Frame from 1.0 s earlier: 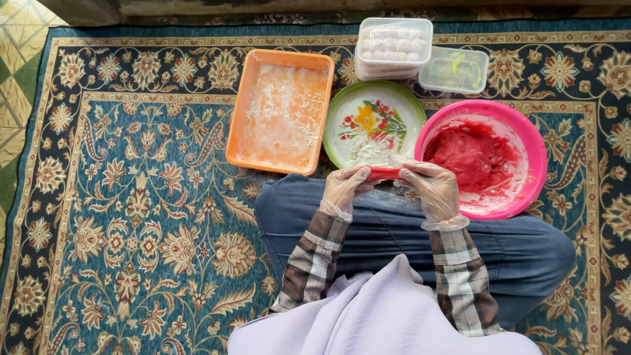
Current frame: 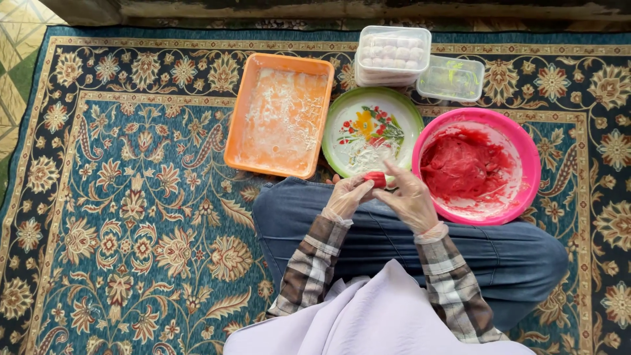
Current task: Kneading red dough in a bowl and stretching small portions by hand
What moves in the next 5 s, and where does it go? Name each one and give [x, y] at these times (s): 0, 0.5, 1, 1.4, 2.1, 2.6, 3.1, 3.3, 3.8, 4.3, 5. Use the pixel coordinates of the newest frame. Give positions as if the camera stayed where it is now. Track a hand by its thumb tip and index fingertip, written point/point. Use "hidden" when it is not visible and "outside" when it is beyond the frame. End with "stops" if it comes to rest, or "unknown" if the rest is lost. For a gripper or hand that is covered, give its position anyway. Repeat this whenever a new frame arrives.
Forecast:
small piece of red dough: [376, 179] [377, 186] [384, 181] [390, 181] [384, 166] [382, 176] [377, 181] [384, 183] [392, 180] [384, 171] [379, 185]
left hand: [376, 182]/[377, 172] [380, 185]/[377, 179] [382, 181]/[375, 179] [378, 182]/[373, 179] [385, 171]/[379, 161] [383, 176]/[383, 166] [382, 181]/[378, 178] [380, 181]/[377, 179] [373, 178]/[371, 177] [390, 177]/[388, 173] [386, 185]/[383, 181]
right hand: [371, 192]/[385, 159] [372, 190]/[374, 180] [390, 186]/[393, 177] [399, 185]/[402, 176] [389, 179]/[388, 161] [376, 186]/[386, 150] [382, 188]/[386, 174] [388, 184]/[393, 173] [405, 181]/[411, 169] [393, 185]/[388, 161] [376, 192]/[378, 178]

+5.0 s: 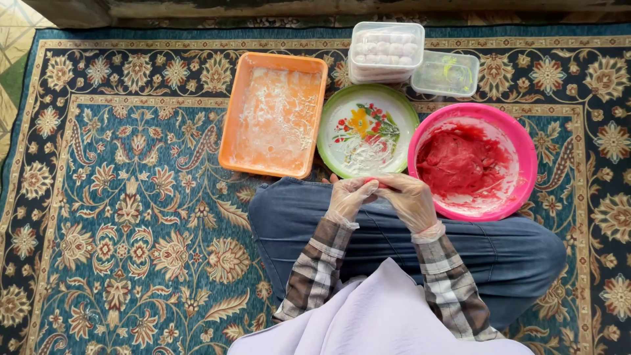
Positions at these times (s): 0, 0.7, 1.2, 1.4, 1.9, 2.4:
small piece of red dough: [373, 182] [388, 181] [385, 171] [370, 174] [374, 184] [385, 185]
left hand: [380, 182]/[377, 179] [375, 178]/[373, 176] [383, 176]/[381, 167] [382, 177]/[375, 164] [379, 185]/[377, 180] [384, 184]/[381, 180]
right hand: [370, 190]/[371, 176] [403, 184]/[407, 175] [395, 179]/[393, 163] [385, 194]/[381, 163] [372, 192]/[371, 177] [394, 190]/[395, 177]

